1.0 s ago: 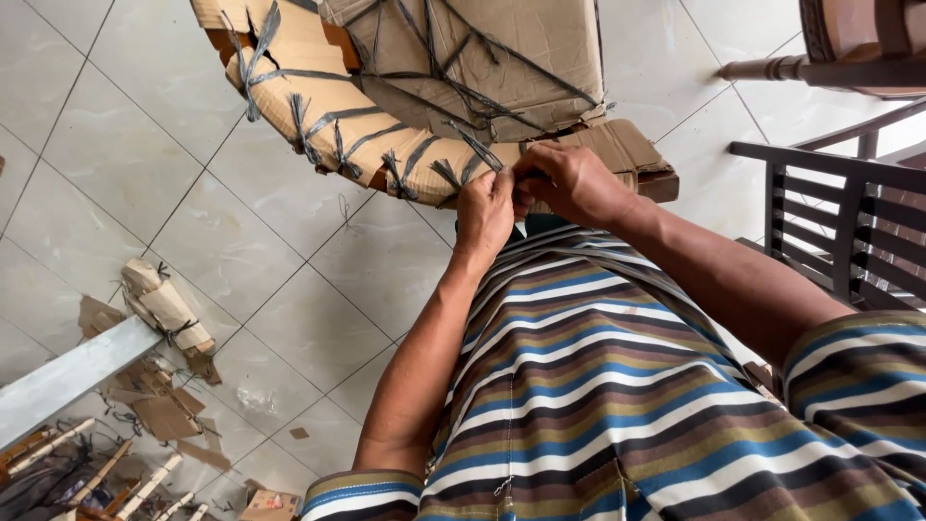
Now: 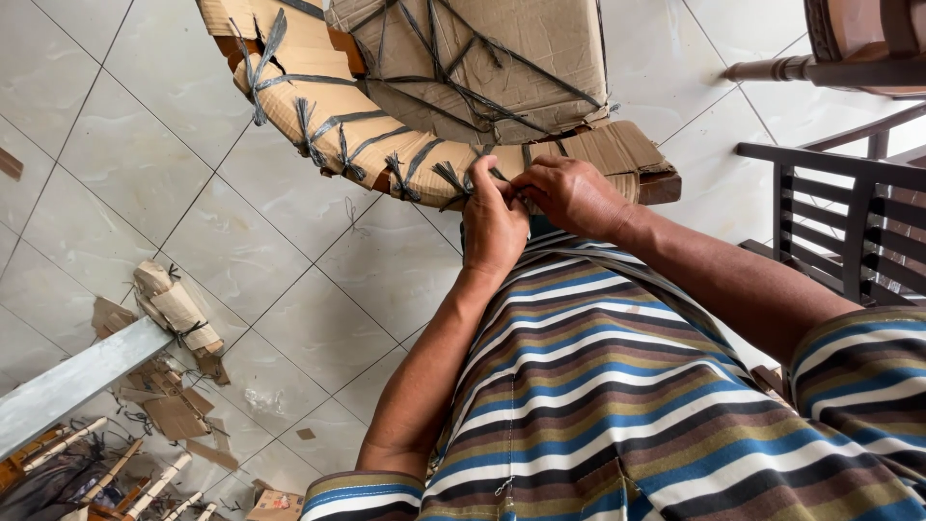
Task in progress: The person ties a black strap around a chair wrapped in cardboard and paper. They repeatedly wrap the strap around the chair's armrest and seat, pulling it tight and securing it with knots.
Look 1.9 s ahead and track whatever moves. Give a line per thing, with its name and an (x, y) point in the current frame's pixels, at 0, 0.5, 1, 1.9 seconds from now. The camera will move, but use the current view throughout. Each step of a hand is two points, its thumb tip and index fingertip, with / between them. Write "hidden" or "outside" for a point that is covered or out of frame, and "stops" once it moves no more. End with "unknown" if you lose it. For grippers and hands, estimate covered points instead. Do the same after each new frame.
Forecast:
black strap: (506, 182) (522, 198) (525, 188) (520, 191)
left hand: (516, 203)/(496, 162) (513, 200)/(516, 193) (518, 205)/(512, 214) (510, 199)/(510, 196)

